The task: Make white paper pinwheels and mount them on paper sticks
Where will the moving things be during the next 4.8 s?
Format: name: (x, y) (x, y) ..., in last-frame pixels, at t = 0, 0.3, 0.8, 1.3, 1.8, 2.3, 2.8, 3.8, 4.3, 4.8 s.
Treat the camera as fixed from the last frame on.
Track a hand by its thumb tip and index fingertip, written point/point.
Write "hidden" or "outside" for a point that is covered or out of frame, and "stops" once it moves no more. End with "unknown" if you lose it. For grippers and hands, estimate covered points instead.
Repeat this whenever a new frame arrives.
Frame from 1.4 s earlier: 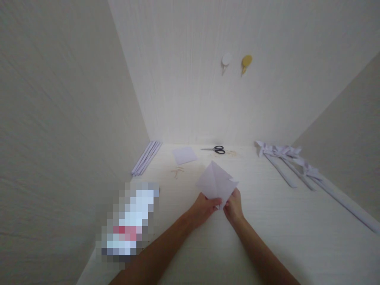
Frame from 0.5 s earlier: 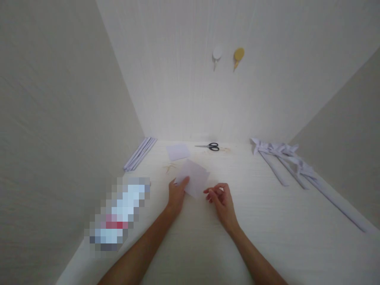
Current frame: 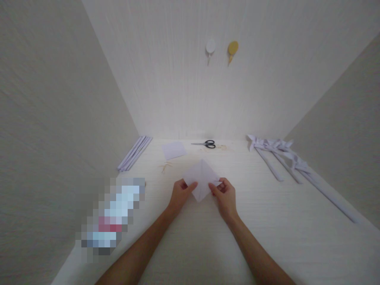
white paper square folded into a pinwheel: (202, 180) (208, 173) (199, 178) (195, 179) (192, 178) (193, 177) (194, 180) (201, 182) (196, 180) (196, 178)
left hand: (197, 183)/(197, 182) (204, 192)/(203, 198) (200, 185)/(198, 183) (196, 181)/(194, 179) (192, 179)/(189, 177) (192, 178)/(189, 177) (194, 180)/(190, 179) (184, 172)/(191, 174) (195, 181)/(196, 182) (194, 180)/(195, 181)
right hand: (209, 183)/(214, 183) (215, 180)/(219, 181) (206, 185)/(209, 185) (208, 182)/(210, 185) (209, 184)/(210, 187) (213, 180)/(211, 182) (209, 184)/(214, 192) (207, 182)/(210, 183) (204, 184)/(209, 188) (210, 182)/(214, 190)

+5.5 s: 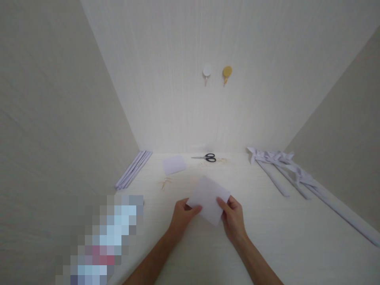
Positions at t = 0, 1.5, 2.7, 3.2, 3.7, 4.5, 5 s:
white paper square folded into a pinwheel: (208, 199) (205, 204) (199, 205) (202, 204) (202, 206) stops
left hand: (202, 206)/(201, 206) (203, 207)/(203, 205) (201, 205)/(199, 200) (202, 206)/(199, 203) (200, 205)/(201, 205) (203, 206)/(204, 211) (205, 209)/(207, 213)
right hand: (218, 198)/(216, 195) (213, 203)/(214, 202) (216, 218)/(212, 214) (210, 207)/(210, 213) (209, 207)/(210, 209) stops

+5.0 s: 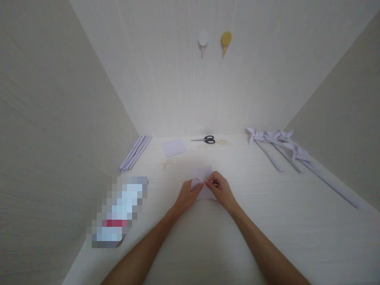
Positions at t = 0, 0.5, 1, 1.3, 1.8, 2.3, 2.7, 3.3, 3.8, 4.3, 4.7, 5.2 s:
white paper square folded into a pinwheel: (202, 182) (202, 182) (201, 184) (204, 193) (203, 189) (196, 180) (199, 181) (200, 181) (200, 181) (204, 183) (204, 193) (203, 188)
left hand: (204, 183)/(205, 187) (201, 182)/(203, 180) (197, 179)/(199, 178) (200, 191)/(199, 195) (200, 189)/(198, 189) (195, 179)/(195, 177) (198, 182)/(197, 182) (201, 183)/(200, 184) (202, 183)/(200, 185) (203, 186)/(203, 184) (202, 193)/(200, 185) (201, 188)/(197, 179)
right hand: (205, 181)/(209, 183) (207, 182)/(213, 167) (207, 182)/(212, 167) (208, 192)/(209, 168) (208, 187)/(211, 167) (209, 187)/(207, 181) (205, 185)/(205, 187) (205, 182)/(207, 186) (204, 181)/(208, 183) (206, 183)/(216, 167) (206, 192)/(211, 168) (211, 181)/(217, 164)

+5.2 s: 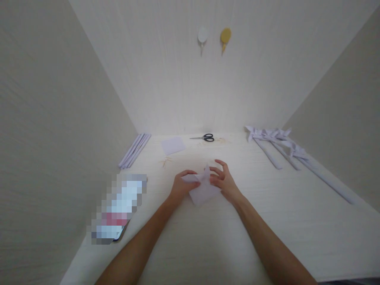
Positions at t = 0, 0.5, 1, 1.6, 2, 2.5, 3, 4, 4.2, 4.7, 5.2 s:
white paper square folded into a pinwheel: (202, 185) (195, 176) (198, 175) (199, 176) (199, 177) (201, 176) (200, 175) (203, 187) (203, 188) (203, 187) (200, 182)
left hand: (200, 184)/(196, 176) (193, 173)/(188, 170) (198, 176)/(193, 174) (199, 177)/(195, 175) (199, 178)/(195, 175) (200, 178)/(197, 173) (200, 177)/(195, 172) (201, 184)/(199, 172) (202, 187)/(200, 174) (202, 187)/(200, 175) (201, 183)/(196, 172)
right hand: (210, 178)/(216, 161) (202, 187)/(200, 184) (203, 177)/(203, 182) (202, 176)/(204, 184) (203, 176)/(204, 184) (203, 175)/(205, 183) (204, 176)/(211, 171) (206, 187)/(210, 166) (206, 187)/(209, 166) (205, 186)/(209, 166) (204, 181)/(210, 165)

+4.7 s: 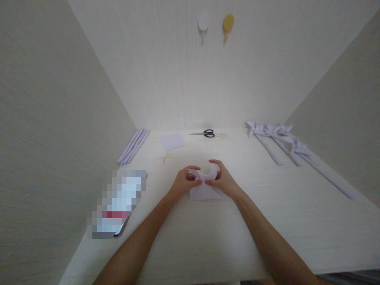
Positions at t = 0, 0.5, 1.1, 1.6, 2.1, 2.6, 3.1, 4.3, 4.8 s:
white paper square folded into a pinwheel: (204, 183) (200, 178) (197, 173) stops
left hand: (203, 183)/(200, 170) (201, 179)/(196, 168) (195, 171)/(189, 166) (197, 173)/(191, 166) (198, 174)/(192, 166) (199, 174)/(194, 166) stops
right hand: (206, 182)/(210, 162) (205, 177)/(211, 161) (205, 182)/(198, 185) (202, 178)/(201, 179) (203, 174)/(204, 177) stops

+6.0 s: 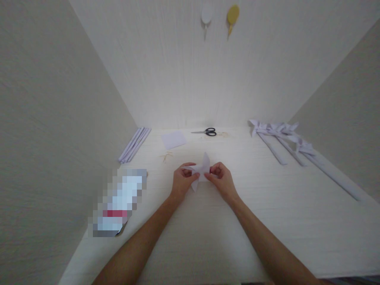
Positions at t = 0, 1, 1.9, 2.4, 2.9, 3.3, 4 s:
white paper square folded into a pinwheel: (201, 172) (202, 173) (202, 175) (203, 188) (188, 198) (187, 195) (187, 192)
left hand: (200, 175)/(195, 165) (202, 175)/(195, 166) (200, 177)/(194, 166) (198, 193)/(198, 182) (186, 200)/(190, 188) (184, 202)/(188, 188) (185, 197)/(189, 185)
right hand: (205, 174)/(212, 172) (205, 174)/(214, 171) (218, 166)/(219, 169) (216, 169)/(218, 171) (183, 154)/(184, 152) (169, 152)/(169, 148) (170, 154)/(170, 150)

